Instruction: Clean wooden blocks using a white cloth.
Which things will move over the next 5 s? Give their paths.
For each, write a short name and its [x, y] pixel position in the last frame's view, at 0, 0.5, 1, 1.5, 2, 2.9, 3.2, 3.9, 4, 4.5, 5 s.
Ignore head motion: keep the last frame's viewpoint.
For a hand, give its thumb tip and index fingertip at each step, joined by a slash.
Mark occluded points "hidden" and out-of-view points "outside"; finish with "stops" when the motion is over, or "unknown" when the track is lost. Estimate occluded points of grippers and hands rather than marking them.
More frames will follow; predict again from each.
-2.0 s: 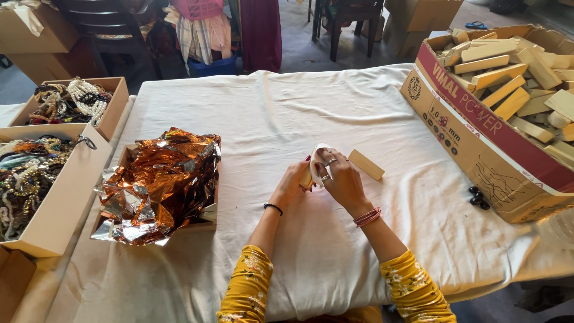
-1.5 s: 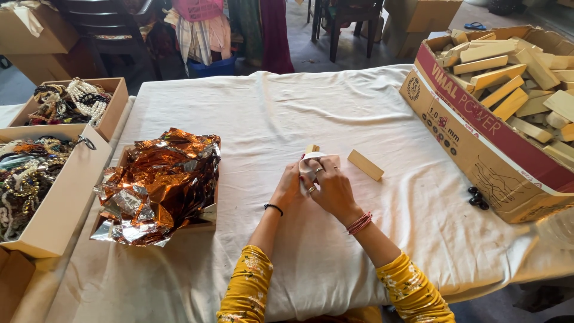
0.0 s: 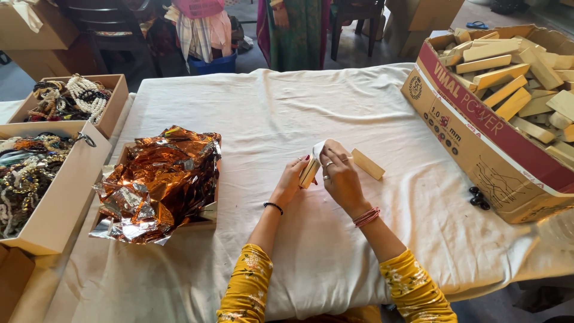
white cloth: [320, 151] [320, 150] [318, 150] [315, 151] [311, 159] [314, 156] [314, 158] [309, 161] [318, 156] [318, 159] [318, 162]
small stack of wooden blocks: [309, 172] [309, 172] [307, 172] [304, 173] [304, 173] [302, 176] stops
left hand: [307, 158]/[314, 164] [308, 158]/[316, 163] [304, 157]/[312, 162] [302, 156]/[313, 154] [301, 160]/[310, 156] [296, 149]/[308, 163] [295, 149]/[308, 164] [287, 147]/[311, 147] [287, 149]/[309, 151] stops
right hand: [328, 168]/[321, 153] [322, 162]/[319, 151] [321, 165]/[316, 153] [322, 169]/[316, 158] [318, 167]/[315, 158] [310, 172]/[312, 166] [309, 182]/[307, 174] [303, 183]/[303, 173] [314, 172]/[314, 163] stops

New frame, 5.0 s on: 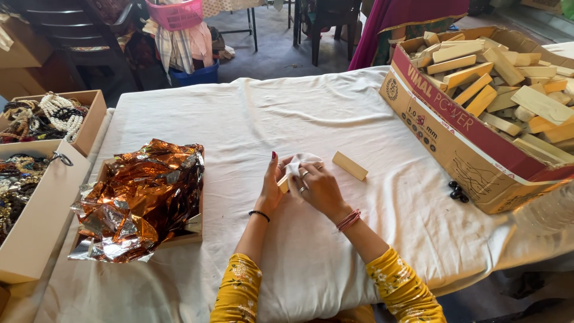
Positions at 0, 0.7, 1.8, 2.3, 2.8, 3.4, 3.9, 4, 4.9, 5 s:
left hand: [272, 154]/[296, 157] [267, 153]/[295, 155] [266, 153]/[294, 156] [264, 153]/[294, 156] [264, 153]/[294, 155] [261, 153]/[293, 155] [271, 153]/[295, 156] [274, 154]/[294, 156] [285, 156]/[298, 165] [283, 157]/[297, 165]
right hand: [297, 178]/[299, 171] [287, 188]/[290, 180] [286, 188]/[287, 184] [286, 193]/[284, 183] [284, 188]/[287, 180] [285, 194]/[284, 185] [303, 172]/[302, 164] [305, 170]/[303, 165] [308, 163]/[305, 159] [309, 162]/[306, 159]

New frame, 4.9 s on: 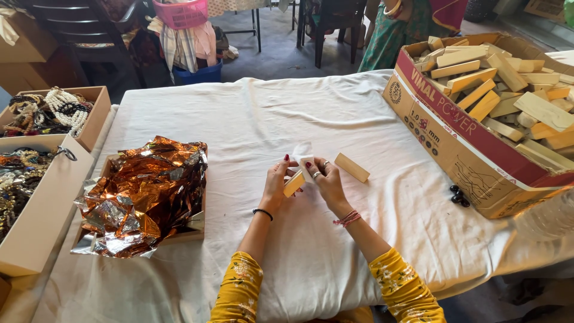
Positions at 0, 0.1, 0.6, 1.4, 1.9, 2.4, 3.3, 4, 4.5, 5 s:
white cloth: [304, 159] [307, 166] [319, 161] [320, 164] [317, 162] [312, 168] [325, 170] [319, 184] stops
small stack of wooden blocks: [294, 183] [294, 183] [307, 169] [313, 168] [303, 155] [297, 155] [283, 152] [284, 167] stops
left hand: [286, 157]/[299, 165] [284, 157]/[298, 166] [304, 169]/[300, 159] [312, 173]/[306, 161] [289, 157]/[299, 160] [283, 158]/[293, 157] [280, 159]/[292, 151] [302, 169]/[304, 171] stops
right hand: [310, 164]/[306, 159] [310, 163]/[307, 160] [333, 156]/[325, 153] [338, 156]/[326, 150] [344, 144]/[322, 152] [330, 156]/[329, 155] [338, 151]/[323, 152] [317, 165]/[314, 163] [327, 158]/[318, 159] [325, 163]/[316, 160]

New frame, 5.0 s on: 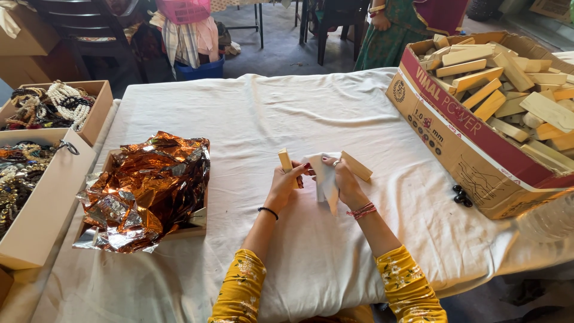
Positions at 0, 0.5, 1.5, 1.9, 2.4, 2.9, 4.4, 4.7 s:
white cloth: [325, 179] [322, 182] [312, 168] [308, 170] [298, 175] [306, 156] [292, 170] [299, 161]
small stack of wooden blocks: [286, 163] [289, 165] [279, 157] [278, 158] [288, 164] [291, 177] hidden [288, 181]
left hand: [306, 164]/[305, 170] [309, 166]/[307, 171] [300, 160]/[292, 156] [297, 159]/[291, 153] [277, 157]/[290, 152] [268, 157]/[299, 157] [258, 157]/[293, 158] [260, 155]/[296, 159]
right hand: [328, 161]/[320, 158] [317, 161]/[313, 161] [332, 153]/[332, 144] [322, 165]/[327, 160] [291, 183]/[292, 176] [296, 181]/[290, 161] [291, 189]/[279, 174] [297, 183]/[285, 163]

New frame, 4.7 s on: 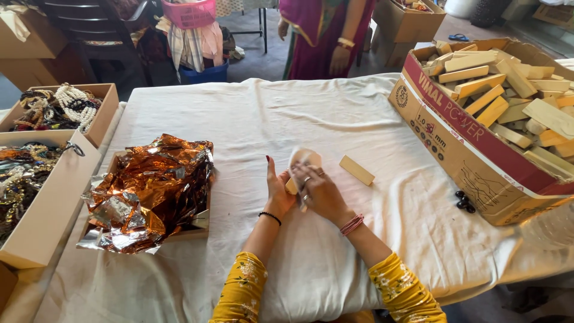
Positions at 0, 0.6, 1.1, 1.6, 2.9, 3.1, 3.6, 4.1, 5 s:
white cloth: [305, 164] [305, 165] [302, 168] [300, 171] [317, 169] [324, 169] [330, 175] stops
small stack of wooden blocks: [293, 184] [295, 184] hidden hidden [315, 181] [320, 185] [333, 194] [331, 195] [316, 185]
bunch of black beads: [465, 204] [465, 204] [465, 204] [465, 204] [465, 204] [465, 204] [477, 203] [471, 203] hidden
left hand: [266, 158]/[301, 162] [273, 157]/[306, 163] [269, 156]/[296, 165] [269, 155]/[302, 168] [323, 182]/[317, 170] [326, 180]/[318, 162] [329, 185]/[323, 176] [329, 186]/[323, 176] [303, 225]/[289, 240]
right hand: [303, 186]/[291, 167] [300, 185]/[294, 169] [299, 194]/[288, 178] [296, 195]/[286, 179] [321, 167]/[324, 155] [325, 169]/[326, 160] [476, 207]/[479, 195] [479, 207]/[475, 196] [334, 177]/[337, 165]

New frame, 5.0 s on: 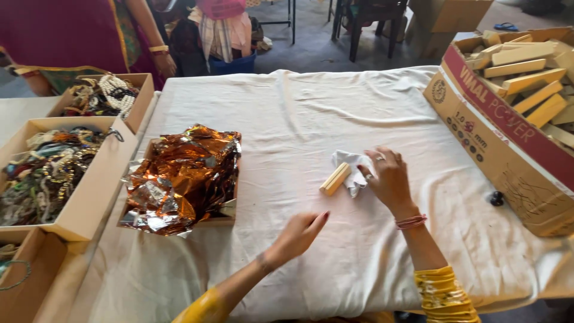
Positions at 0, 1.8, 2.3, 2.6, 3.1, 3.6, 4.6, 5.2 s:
white cloth: [352, 170] [352, 170] [352, 170] [352, 170] [352, 170] [358, 171] [317, 185] [339, 178]
small stack of wooden blocks: [335, 179] [335, 179] [335, 179] [335, 179] [335, 179] [343, 173] [337, 171] [324, 187]
right hand: [358, 170]/[362, 158] [366, 181]/[374, 165] [367, 181]/[374, 165] [367, 180]/[374, 164] [368, 179]/[375, 164] [370, 174]/[373, 164] [324, 192]/[317, 174] [335, 187]/[332, 183]

